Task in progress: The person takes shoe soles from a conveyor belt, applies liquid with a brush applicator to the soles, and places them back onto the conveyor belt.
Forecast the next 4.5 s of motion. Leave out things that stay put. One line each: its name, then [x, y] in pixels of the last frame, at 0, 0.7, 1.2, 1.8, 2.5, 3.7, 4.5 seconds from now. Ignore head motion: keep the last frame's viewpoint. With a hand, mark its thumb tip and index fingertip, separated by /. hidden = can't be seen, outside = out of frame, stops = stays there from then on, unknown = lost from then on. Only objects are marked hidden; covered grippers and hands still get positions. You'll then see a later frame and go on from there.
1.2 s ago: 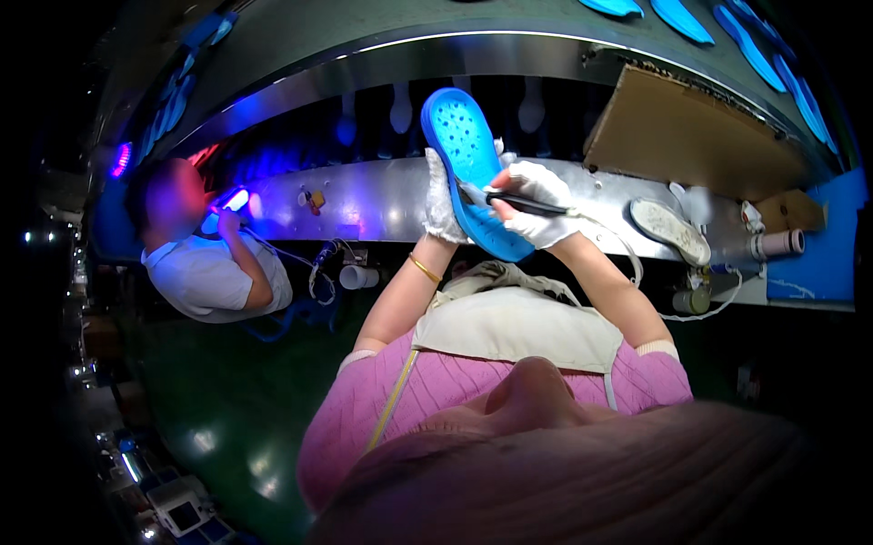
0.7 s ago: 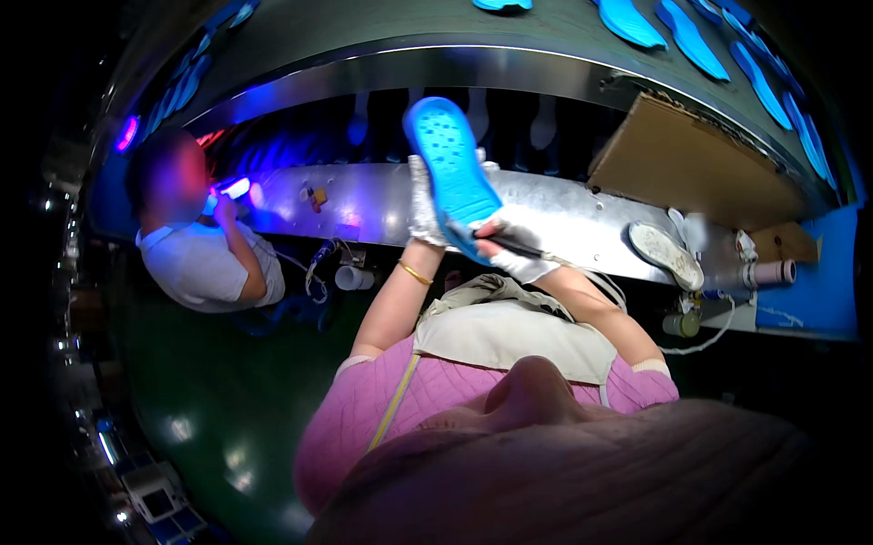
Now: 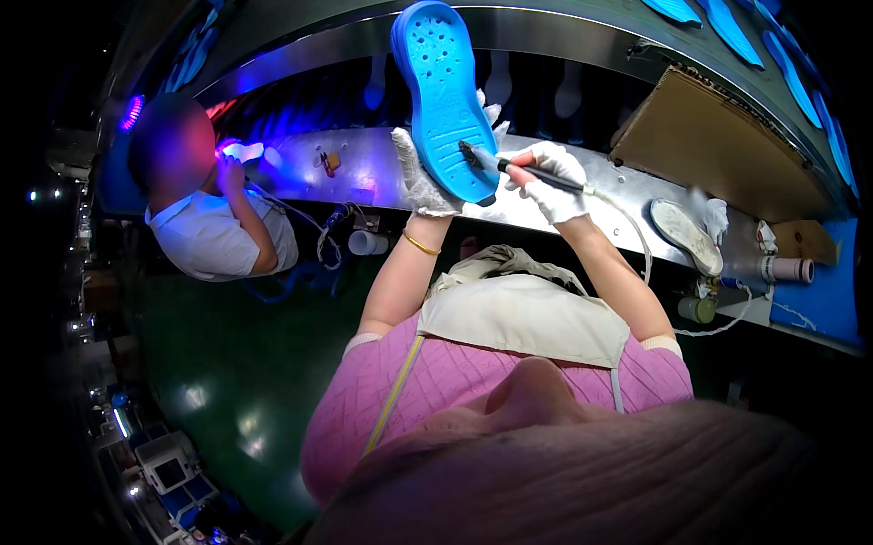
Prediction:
blue shoe sole: [445, 106] [442, 93] [474, 93] [521, 123] [475, 106] [500, 126] [466, 57]
black brush applicator with tube: [529, 173] [525, 173] [513, 177] [528, 171] [527, 203] [581, 134] [542, 163]
left hand: [389, 133]/[461, 94] [379, 109]/[463, 73] [417, 80]/[490, 79] [495, 93]/[515, 113] [426, 105]/[496, 94] [455, 121]/[510, 120] [407, 45]/[480, 44]
right hand: [502, 178]/[505, 169] [502, 179]/[506, 172] [500, 191]/[505, 179] [512, 190]/[511, 181] [494, 204]/[498, 197] [561, 139]/[567, 128] [544, 171]/[534, 150]

